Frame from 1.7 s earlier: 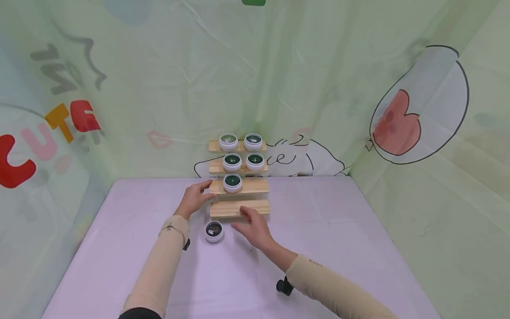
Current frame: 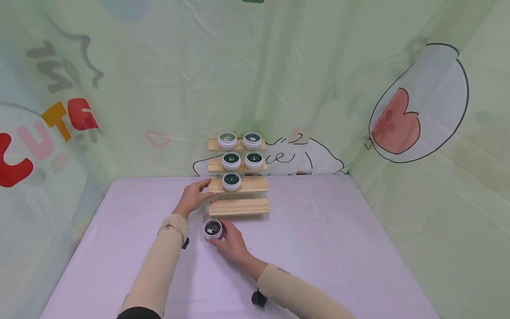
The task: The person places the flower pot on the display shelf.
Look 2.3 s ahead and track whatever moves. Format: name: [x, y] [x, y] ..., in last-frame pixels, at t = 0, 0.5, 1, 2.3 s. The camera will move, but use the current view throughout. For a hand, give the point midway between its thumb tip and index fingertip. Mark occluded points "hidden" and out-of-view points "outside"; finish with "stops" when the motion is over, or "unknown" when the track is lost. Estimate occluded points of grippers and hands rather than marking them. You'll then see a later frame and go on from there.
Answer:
small white pot with dark top: [213, 229] [215, 231] [228, 222] [256, 184]
right hand: [225, 230] [227, 231] [241, 223] [269, 184]

